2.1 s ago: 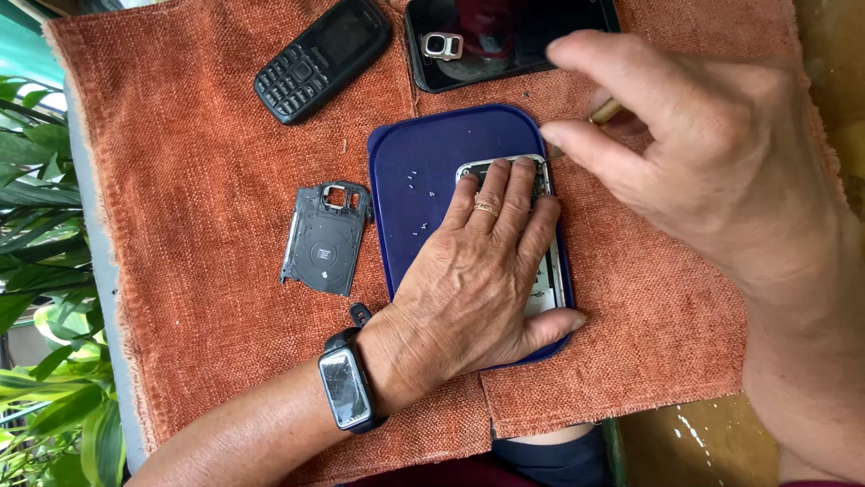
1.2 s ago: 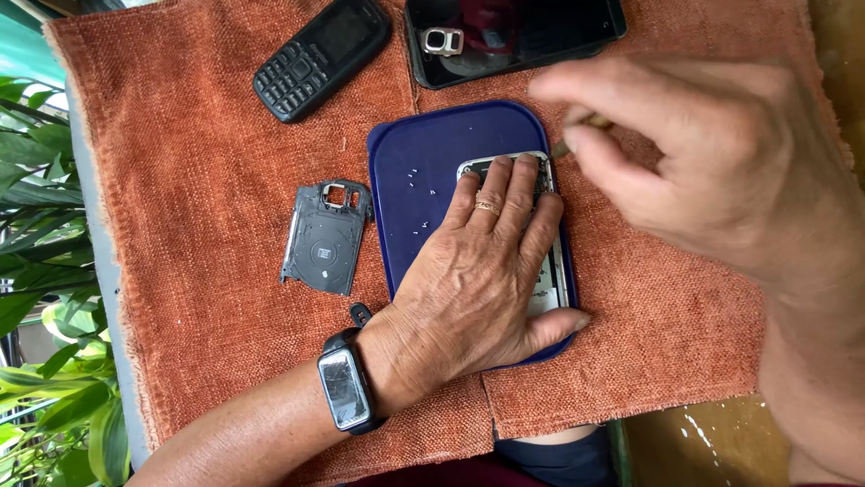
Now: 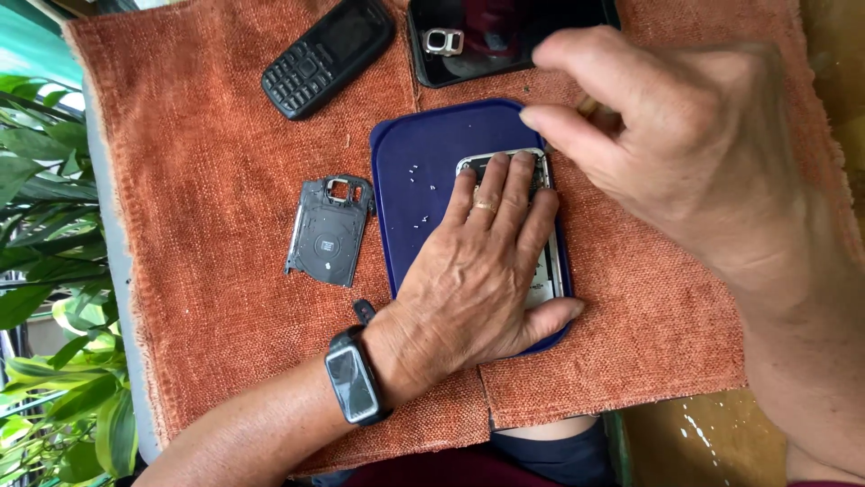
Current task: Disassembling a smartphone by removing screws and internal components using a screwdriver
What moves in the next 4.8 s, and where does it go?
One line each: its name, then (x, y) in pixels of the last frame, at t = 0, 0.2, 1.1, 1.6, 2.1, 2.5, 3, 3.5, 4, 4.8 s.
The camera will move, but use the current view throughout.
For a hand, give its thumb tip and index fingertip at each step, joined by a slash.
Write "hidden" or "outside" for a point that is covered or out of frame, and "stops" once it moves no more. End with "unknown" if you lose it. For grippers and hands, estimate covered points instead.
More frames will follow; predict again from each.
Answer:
left hand: (589, 312)/(549, 190) (625, 381)/(605, 286) (620, 390)/(622, 329) (622, 392)/(624, 330) (624, 391)/(622, 328) (622, 392)/(623, 329) (623, 396)/(623, 330) (623, 395)/(622, 330) (591, 290)/(548, 214) (586, 316)/(545, 204)
right hand: (525, 101)/(550, 56) (569, 93)/(529, 53) (541, 121)/(536, 48) (573, 106)/(536, 73) (566, 114)/(548, 57) (570, 109)/(550, 59) (522, 104)/(567, 79) (538, 112)/(554, 48) (590, 102)/(552, 66) (587, 98)/(540, 53)

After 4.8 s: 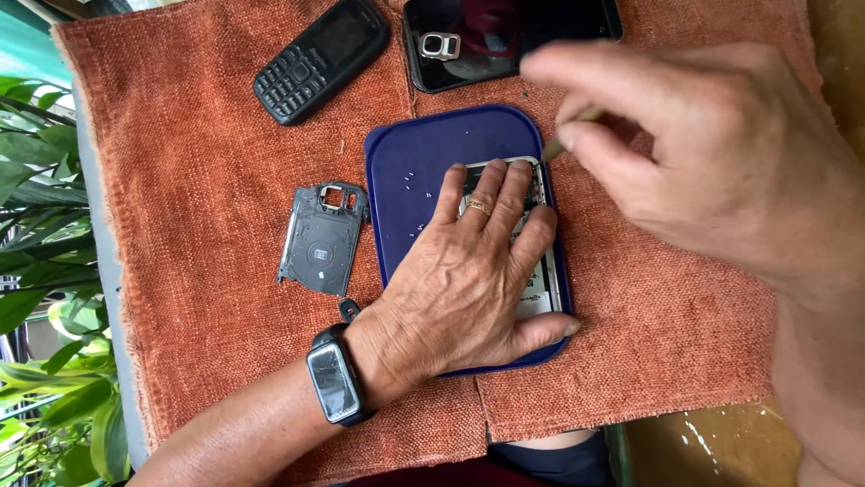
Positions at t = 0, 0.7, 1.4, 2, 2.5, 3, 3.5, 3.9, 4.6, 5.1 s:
brass precision screwdriver: (581, 124) (581, 115) (580, 121) (593, 120) (657, 56) (628, 87) (599, 106) (587, 118) (621, 106) (612, 113)
left hand: (583, 330)/(542, 214) (587, 331)/(545, 204) (589, 328)/(545, 203) (592, 317)/(544, 206) (617, 461)/(639, 428) (605, 455)/(633, 433) (619, 441)/(631, 409) (566, 298)/(539, 203) (564, 296)/(539, 202) (558, 298)/(538, 211)
right hand: (584, 107)/(535, 61) (539, 116)/(548, 76) (527, 109)/(555, 97) (539, 91)/(576, 97) (627, 38)/(712, 80) (592, 74)/(586, 22) (559, 106)/(558, 51) (546, 127)/(543, 69) (570, 102)/(590, 49) (562, 102)/(579, 50)

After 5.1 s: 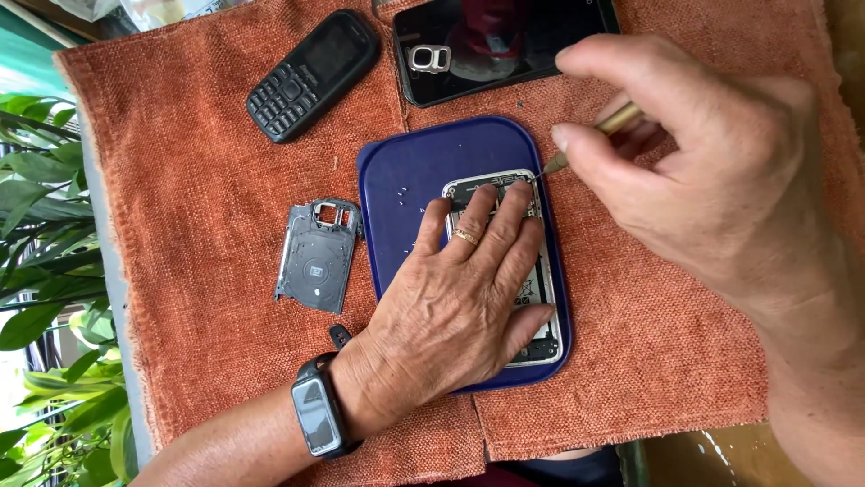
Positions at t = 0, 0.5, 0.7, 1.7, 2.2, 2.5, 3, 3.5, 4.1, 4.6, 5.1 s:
brass precision screwdriver: (608, 126) (605, 129) (578, 145) (576, 129) (562, 134) (553, 138) hidden hidden (557, 144) (575, 130) (567, 147)
left hand: (557, 314)/(536, 225) (556, 314)/(535, 222) (557, 314)/(536, 222) (556, 313)/(535, 223) (557, 314)/(535, 224) (556, 313)/(536, 223) (555, 315)/(536, 222) (558, 315)/(535, 222) (557, 313)/(536, 222) (558, 313)/(537, 223) (568, 332)/(565, 279)
right hand: (556, 115)/(571, 63) (552, 124)/(562, 68) (551, 147)/(533, 81) (543, 145)/(536, 84) (517, 114)/(527, 110) (531, 122)/(495, 85) (510, 114)/(496, 75) (536, 127)/(477, 101) (552, 134)/(493, 77) (532, 140)/(519, 77) (531, 143)/(517, 84)

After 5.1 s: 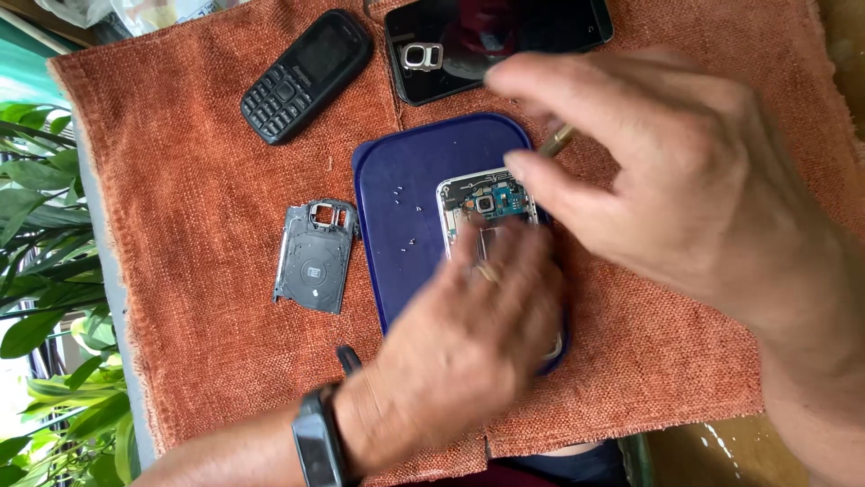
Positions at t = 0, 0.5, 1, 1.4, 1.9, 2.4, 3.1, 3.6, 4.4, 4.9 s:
brass precision screwdriver: (557, 141) (582, 126) (559, 151) (575, 129) (558, 150) (551, 160) (562, 148) (568, 142) (560, 148) (554, 161)
opened white smartphone with exposed battery: (496, 265) (497, 265) (484, 274) (480, 277) (486, 275) stops
left hand: (564, 326)/(559, 273) (588, 387)/(604, 357) (603, 395)/(579, 384) (605, 413)/(571, 387) (580, 386)/(564, 386) (583, 394)/(556, 399) (584, 389)/(565, 392) (601, 402)/(554, 385) (598, 404)/(552, 395) (590, 395)/(555, 393)
right hand: (521, 138)/(504, 79) (559, 110)/(536, 72) (518, 151)/(512, 104) (545, 122)/(519, 75) (529, 152)/(509, 94) (545, 145)/(491, 104) (556, 140)/(499, 85) (568, 135)/(502, 77) (554, 153)/(497, 91) (537, 139)/(505, 102)

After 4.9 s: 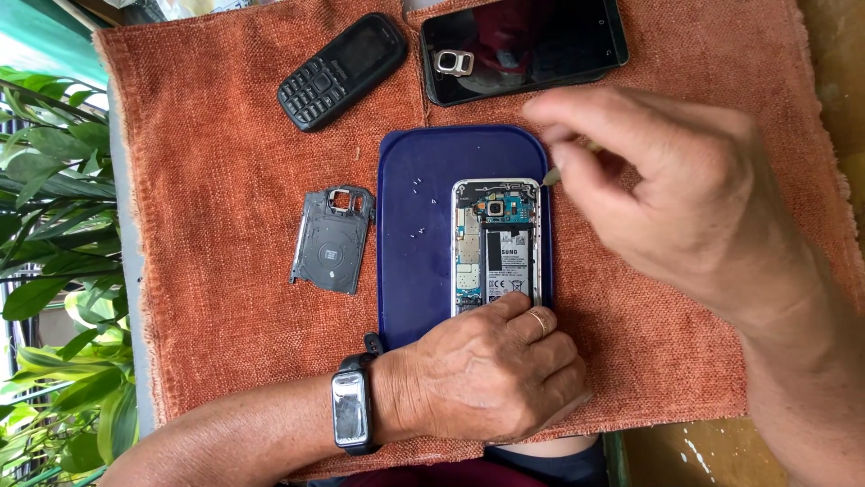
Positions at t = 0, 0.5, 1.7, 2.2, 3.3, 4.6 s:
brass precision screwdriver: (574, 158) (574, 157) (584, 138) (597, 135) (619, 149) (707, 153)
left hand: (589, 378)/(555, 378) (584, 376)/(560, 376) (504, 211)/(482, 162) (428, 172)/(400, 190) (518, 236)/(527, 184) (494, 231)/(485, 190)
right hand: (560, 139)/(537, 102) (551, 148)/(530, 105) (570, 128)/(554, 63) (559, 116)/(564, 67) (586, 162)/(588, 142) (724, 206)/(697, 172)

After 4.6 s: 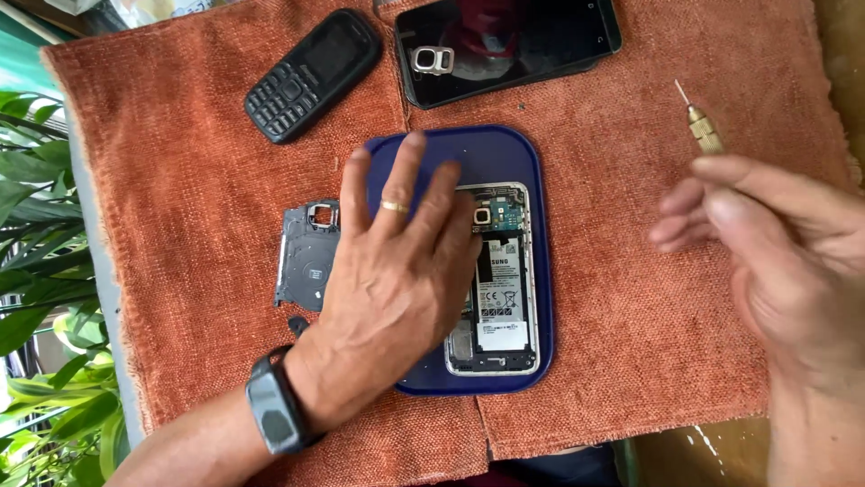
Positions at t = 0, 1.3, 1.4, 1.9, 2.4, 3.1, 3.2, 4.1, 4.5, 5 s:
brass precision screwdriver: (711, 149) (570, 189) (532, 195) (575, 174) (600, 154) (581, 165) (567, 174) (544, 162) (601, 162) (547, 177)
left hand: (486, 244)/(475, 201) (558, 371)/(567, 311) (557, 374)/(568, 310) (555, 376)/(568, 311) (555, 379)/(569, 312) (556, 379)/(568, 312) (555, 378)/(568, 311) (556, 374)/(565, 308) (557, 383)/(563, 338) (555, 320)/(469, 253)
right hand: (730, 205)/(701, 170) (521, 190)/(523, 194) (511, 190)/(512, 204) (529, 186)/(533, 184) (549, 172)/(540, 174) (534, 179)/(532, 175) (521, 183)/(529, 183) (514, 164)/(514, 173) (574, 180)/(590, 209) (536, 193)/(540, 217)

